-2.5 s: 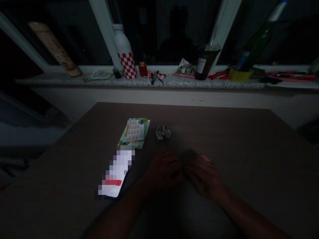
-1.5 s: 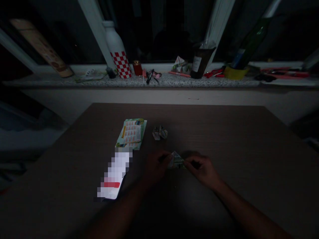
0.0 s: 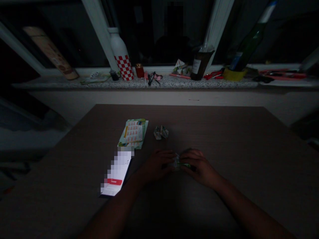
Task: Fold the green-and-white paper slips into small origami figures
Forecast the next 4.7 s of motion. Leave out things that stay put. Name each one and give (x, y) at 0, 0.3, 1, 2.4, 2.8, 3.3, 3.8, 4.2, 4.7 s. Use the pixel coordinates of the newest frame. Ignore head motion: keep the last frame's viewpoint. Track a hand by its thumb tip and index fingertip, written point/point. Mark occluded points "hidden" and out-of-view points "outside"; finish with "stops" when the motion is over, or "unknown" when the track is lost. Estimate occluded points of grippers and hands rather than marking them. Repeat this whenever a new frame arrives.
green-and-white folded paper slip: (177, 162) (177, 162) (176, 162) (176, 163) (177, 164) (178, 162) (180, 163) (181, 162) (185, 158)
left hand: (174, 169)/(179, 162) (174, 166)/(174, 166) (171, 161)/(170, 162) (169, 163)/(163, 164) (167, 164)/(162, 163) (169, 168)/(173, 162) (171, 170)/(176, 166) (171, 162)/(174, 161) (173, 159)/(174, 159)
right hand: (182, 168)/(178, 165) (182, 163)/(179, 163) (181, 163)/(179, 163) (180, 163)/(178, 159) (190, 163)/(181, 161) (181, 164)/(177, 153) (180, 166)/(175, 154) (181, 164)/(180, 153) (182, 160)/(186, 153)

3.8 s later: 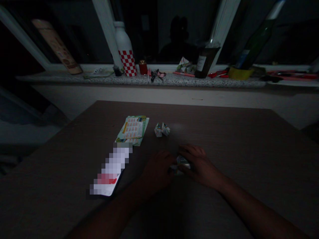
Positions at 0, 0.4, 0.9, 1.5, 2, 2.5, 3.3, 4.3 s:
green-and-white folded paper slip: (181, 163) (183, 162) (187, 157) (189, 158) (188, 160) (187, 161) (188, 159) (181, 160)
left hand: (171, 171)/(177, 166) (172, 161)/(175, 161) (173, 157)/(175, 157) (179, 161)/(179, 163) (181, 162)/(179, 167) (182, 163)/(177, 172) (181, 163)/(176, 175) (182, 162)/(180, 171)
right hand: (181, 167)/(176, 153) (182, 164)/(182, 152) (185, 159)/(188, 152) (185, 159)/(188, 154) (185, 162)/(187, 154) (185, 162)/(186, 153) (187, 159)/(189, 151) (187, 159)/(183, 155)

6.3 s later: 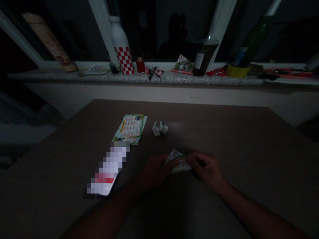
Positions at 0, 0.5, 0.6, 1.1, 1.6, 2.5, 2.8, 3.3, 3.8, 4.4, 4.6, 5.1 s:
green-and-white folded paper slip: (178, 161) (178, 161) (178, 161) (178, 160) (182, 167) (183, 169) (182, 169) (178, 166) (179, 166) (178, 165) (177, 164) (177, 162)
left hand: (179, 161)/(179, 168) (180, 160)/(180, 168) (179, 160)/(180, 167) (178, 159)/(179, 166) (182, 166)/(183, 169) (178, 172)/(181, 151) (177, 176)/(182, 162) (172, 173)/(174, 162) (174, 176)/(176, 166) (174, 174)/(172, 174) (170, 173)/(171, 174) (173, 168)/(173, 163)
right hand: (187, 158)/(187, 166) (188, 158)/(195, 171) (188, 158)/(196, 172) (193, 152)/(189, 162) (184, 167)/(181, 159) (187, 161)/(178, 159) (182, 161)/(178, 159) (184, 167)/(181, 160) (187, 176)/(182, 173) (188, 176)/(181, 176) (187, 174)/(181, 174) (185, 169)/(177, 160)

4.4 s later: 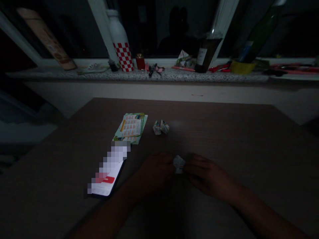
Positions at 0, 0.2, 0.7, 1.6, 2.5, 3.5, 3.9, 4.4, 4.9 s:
green-and-white folded paper slip: (179, 165) (179, 164) (178, 162) (179, 164) (186, 155) (185, 157) (184, 161) (186, 163) (188, 163)
left hand: (175, 175)/(173, 175) (172, 173)/(172, 174) (174, 168)/(174, 163) (173, 165)/(173, 165) (177, 155)/(177, 152) (183, 161)/(183, 167) (179, 158)/(179, 165) (179, 163)/(176, 153) (177, 165)/(178, 165)
right hand: (189, 176)/(183, 176) (189, 175)/(182, 174) (186, 169)/(178, 160) (183, 163)/(178, 161) (188, 155)/(192, 148) (184, 160)/(186, 152) (182, 164)/(185, 155) (185, 165)/(186, 157) (190, 166)/(189, 160)

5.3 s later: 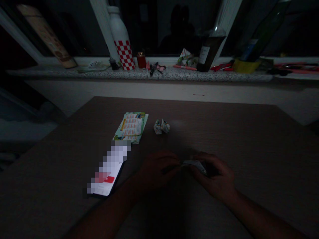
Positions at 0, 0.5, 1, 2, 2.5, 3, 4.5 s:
green-and-white folded paper slip: (193, 165) (193, 162) (193, 158) (193, 156) (185, 151) (189, 156) (188, 161)
left hand: (180, 168)/(183, 168) (181, 165)/(178, 166) (180, 161)/(172, 163) (183, 165)/(181, 173) (185, 165)/(183, 176) (187, 169)/(182, 180) (184, 169)/(180, 155)
right hand: (192, 167)/(194, 160) (191, 164)/(195, 154) (193, 160)/(199, 151) (191, 158)/(197, 150) (185, 165)/(189, 170) (190, 161)/(193, 168) (192, 165)/(193, 166)

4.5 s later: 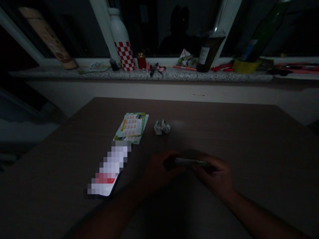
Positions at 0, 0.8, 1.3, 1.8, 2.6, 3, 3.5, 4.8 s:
green-and-white folded paper slip: (188, 161) (185, 153) (184, 151) (184, 152) (183, 155) (183, 156) (182, 154) (180, 148)
left hand: (185, 170)/(180, 156) (177, 160)/(176, 167) (174, 155)/(175, 162) (174, 155)/(176, 161) (175, 156)/(176, 149) (174, 156)/(173, 157) (171, 152)/(172, 154) (172, 153)/(172, 149)
right hand: (193, 165)/(193, 166) (199, 155)/(200, 154) (197, 153)/(198, 152) (196, 155)/(194, 162) (195, 157)/(199, 174) (195, 157)/(201, 176) (196, 155)/(201, 175) (192, 154)/(193, 164)

